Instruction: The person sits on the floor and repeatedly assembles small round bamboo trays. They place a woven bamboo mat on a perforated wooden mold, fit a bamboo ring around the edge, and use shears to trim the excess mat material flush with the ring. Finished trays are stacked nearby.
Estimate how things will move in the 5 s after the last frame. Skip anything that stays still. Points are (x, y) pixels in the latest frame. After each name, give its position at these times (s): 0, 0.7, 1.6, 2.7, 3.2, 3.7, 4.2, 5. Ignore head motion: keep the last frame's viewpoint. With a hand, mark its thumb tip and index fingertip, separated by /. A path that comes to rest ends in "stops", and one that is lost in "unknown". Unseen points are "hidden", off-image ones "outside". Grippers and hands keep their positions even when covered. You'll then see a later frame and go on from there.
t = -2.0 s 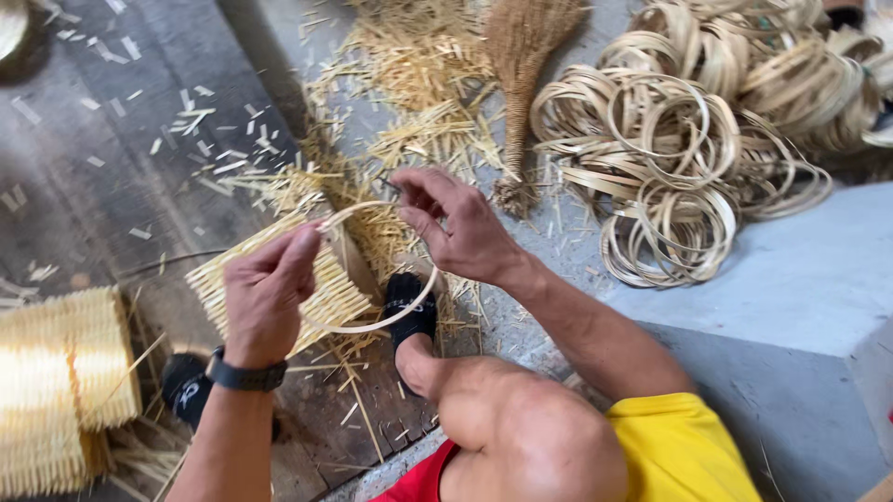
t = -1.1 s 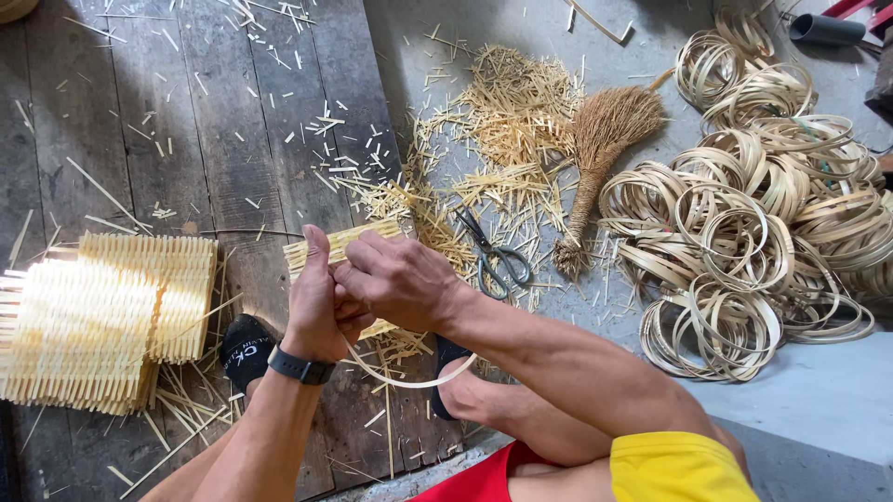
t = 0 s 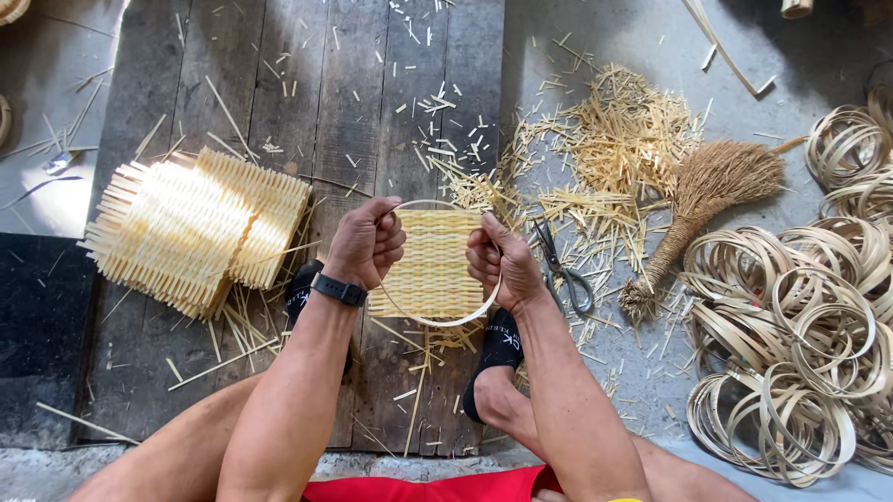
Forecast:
thin bamboo ring: (437, 262) (426, 269) (428, 269) (434, 270) (432, 281) (447, 253) (442, 278) (454, 275)
woven bamboo mat: (430, 264) (430, 264) (430, 264) (439, 255) (431, 272) (449, 253) (448, 275) (461, 269)
metal shears: (561, 272) (561, 272) (561, 272) (561, 272) (561, 272) (561, 272) (551, 276) (518, 290)
left hand: (394, 197)/(380, 222) (385, 261)/(380, 252) (389, 262)/(383, 257) (432, 231)/(433, 228) (432, 230)/(427, 241) (453, 257)/(443, 240) (449, 312)/(438, 277) (482, 306)/(435, 252)
right hand: (493, 217)/(476, 244) (467, 263)/(470, 255) (466, 258)/(472, 253) (412, 305)/(410, 259) (444, 222)/(445, 258) (616, 246)/(631, 256) (552, 310)/(576, 287) (516, 309)/(542, 293)

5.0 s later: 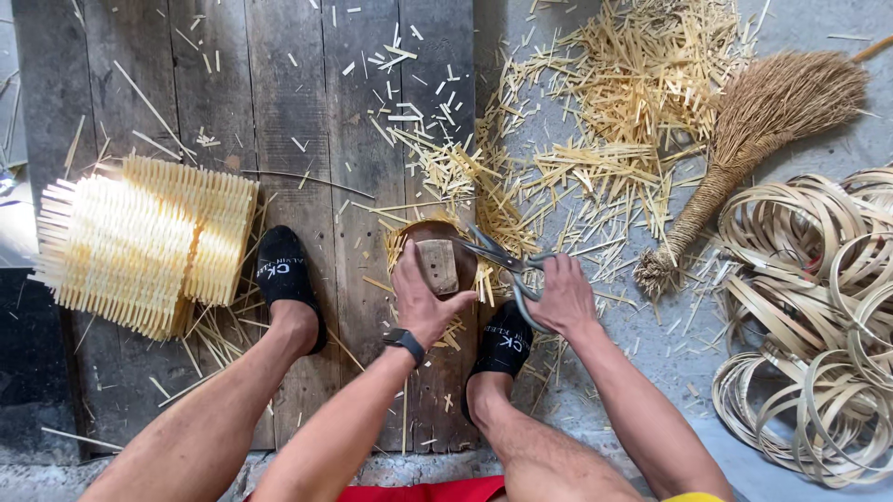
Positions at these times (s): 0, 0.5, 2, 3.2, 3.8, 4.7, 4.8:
metal shears: (513, 268) (505, 255) (525, 254) (511, 256) (511, 258) (501, 254) (515, 246)
left hand: (470, 293)/(408, 237) (459, 291)/(418, 238) (445, 316)/(471, 284) (444, 298)/(444, 236) (454, 305)/(463, 261) (423, 318)/(456, 298) (425, 318)/(456, 293)
right hand: (514, 288)/(544, 267) (514, 268)/(543, 254) (544, 260)/(552, 254) (542, 257)/(543, 259) (539, 267)/(546, 260) (524, 256)/(533, 259) (538, 254)/(549, 257)

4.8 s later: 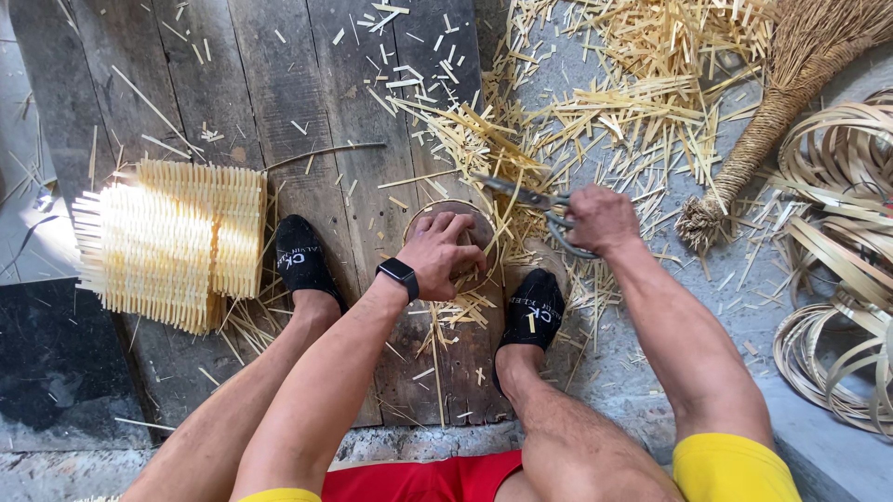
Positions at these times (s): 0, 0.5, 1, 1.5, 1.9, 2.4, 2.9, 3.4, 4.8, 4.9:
thin bamboo ring: (451, 243) (450, 239) (451, 244) (451, 246) (457, 251) (463, 255) (465, 261) (460, 257) (459, 241) (461, 237)
woven bamboo mat: (451, 243) (450, 239) (451, 244) (451, 246) (457, 251) (463, 255) (465, 261) (460, 257) (459, 241) (461, 237)
round perforated wooden mold: (453, 243) (452, 241) (452, 245) (453, 247) (460, 252) (461, 259) (463, 267) (459, 261) (475, 257) (474, 258)
metal shears: (541, 205) (521, 225) (529, 223) (541, 212) (524, 222) (602, 183) stops
left hand: (449, 290)/(479, 262) (479, 244)/(435, 214) (479, 256)/(447, 216) (477, 267)/(457, 222) (480, 279)/(468, 231) (444, 224)/(420, 217) (457, 213)/(449, 209) (419, 241)/(415, 236) (453, 260)/(437, 227) (452, 242)/(448, 221)
right hand: (569, 210)/(581, 213) (536, 248)/(565, 224) (557, 229)/(568, 218) (562, 208)/(582, 219) (561, 224)/(565, 218) (593, 231)/(626, 202) (497, 250)/(501, 246) (499, 257)/(503, 253) (473, 266)/(484, 248) (467, 269)/(485, 246)

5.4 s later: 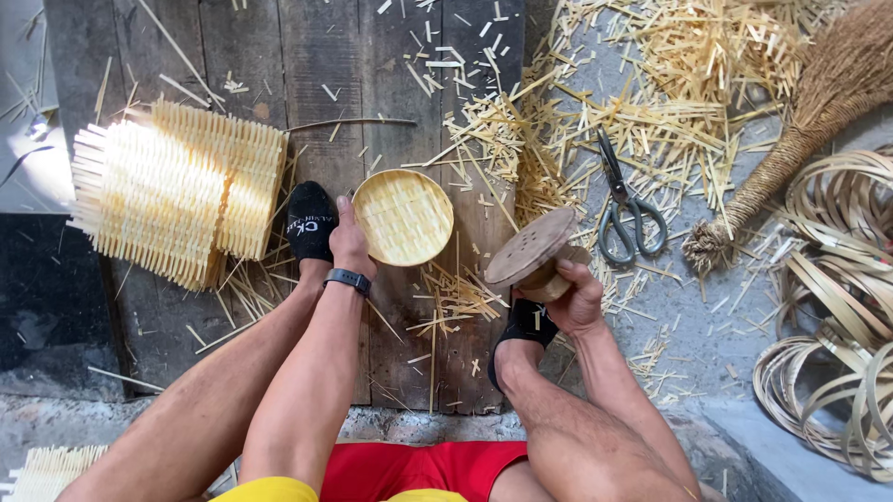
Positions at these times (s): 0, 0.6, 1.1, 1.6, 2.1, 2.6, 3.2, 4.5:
thin bamboo ring: (402, 218) (350, 20) hidden hidden hidden hidden hidden hidden
woven bamboo mat: (402, 218) (350, 20) hidden hidden hidden hidden hidden hidden
round perforated wooden mold: (534, 255) (551, 252) (472, 234) (451, 214) (448, 210) (448, 210) (448, 210) hidden
woven bamboo mat: (154, 199) (154, 199) (154, 199) (147, 190) (144, 184) (136, 175) (136, 95) (442, 209)
left hand: (340, 196)/(369, 204) (347, 145)/(356, 143) (442, 212)/(437, 201) (274, 205)/(239, 176) (267, 208)/(194, 181) (189, 210)/(184, 214) (246, 174)/(156, 142) (375, 278)/(400, 231)
right hand: (565, 264)/(536, 245) (579, 262)/(556, 243) (525, 225)/(498, 229) (486, 238)/(477, 250) (504, 239)/(493, 250) (512, 245)/(497, 250) (532, 223)/(514, 227) (497, 221)/(498, 210)

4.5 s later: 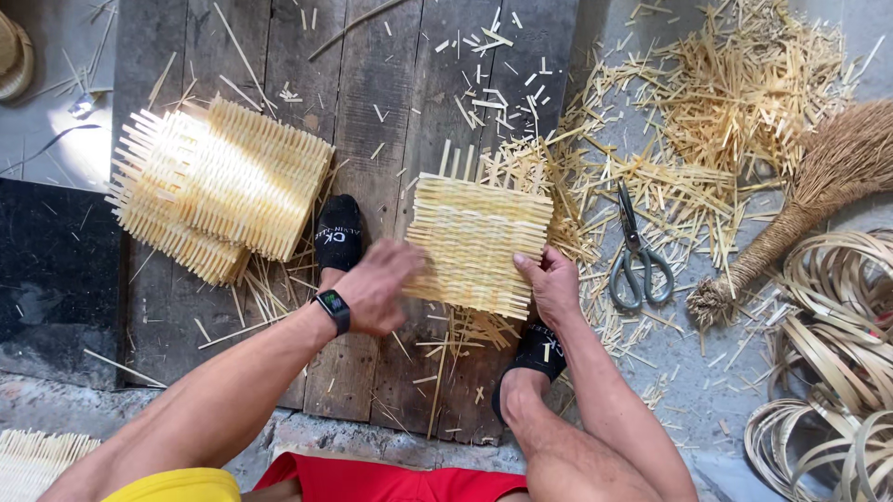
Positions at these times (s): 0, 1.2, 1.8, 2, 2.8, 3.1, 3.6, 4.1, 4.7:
thin bamboo ring: hidden outside (637, 240) (591, 301) (550, 308) (517, 181) (496, 211) (480, 229) (475, 230)
left hand: (393, 299)/(424, 257) (331, 225)/(322, 210) (623, 349)/(650, 319) (613, 326)/(628, 315) (509, 220)/(513, 287) (410, 179)/(434, 198) (413, 185)/(427, 215) (432, 217)/(426, 206) (427, 228)/(425, 218)
right hand: (517, 259)/(518, 249) outside (696, 338)/(689, 332) (692, 373)/(740, 347) (513, 290)/(535, 280) (638, 233)/(585, 243) (601, 245)/(560, 248) (527, 241)/(534, 236) (521, 238)/(526, 230)

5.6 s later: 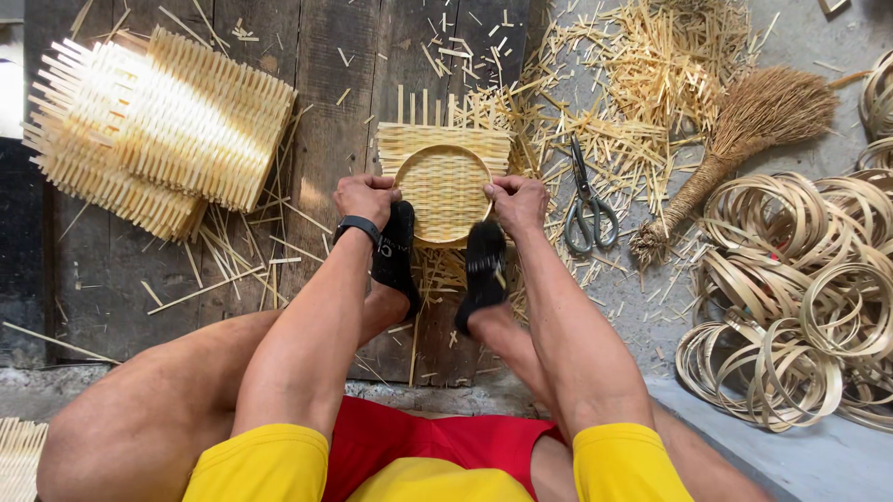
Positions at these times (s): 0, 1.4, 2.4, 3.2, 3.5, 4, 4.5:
round perforated wooden mold: hidden hidden hidden (432, 200) (428, 199) (446, 206) (456, 209)
metal shears: (585, 201) (585, 201) (585, 201) (576, 205) (569, 214) (539, 238) (515, 222)
woven bamboo mat: (444, 181) (461, 174) (446, 195) (444, 203) (443, 190) (463, 196) (473, 198)
thin bamboo ring: (444, 194) (453, 199) (442, 213) (430, 203) (428, 199) (445, 206) (457, 207)
left hand: (396, 190)/(388, 181) (446, 159)/(447, 150) (442, 158)/(432, 168) (409, 246)/(417, 238) (462, 216)/(397, 171) (462, 240)/(463, 171) (475, 237)/(451, 179)
right hand: (485, 186)/(493, 179) (421, 236)/(422, 192) (455, 150)/(450, 176) (578, 231)/(589, 230) (565, 246)/(587, 231) (534, 255)/(553, 255) (532, 231)/(548, 226)

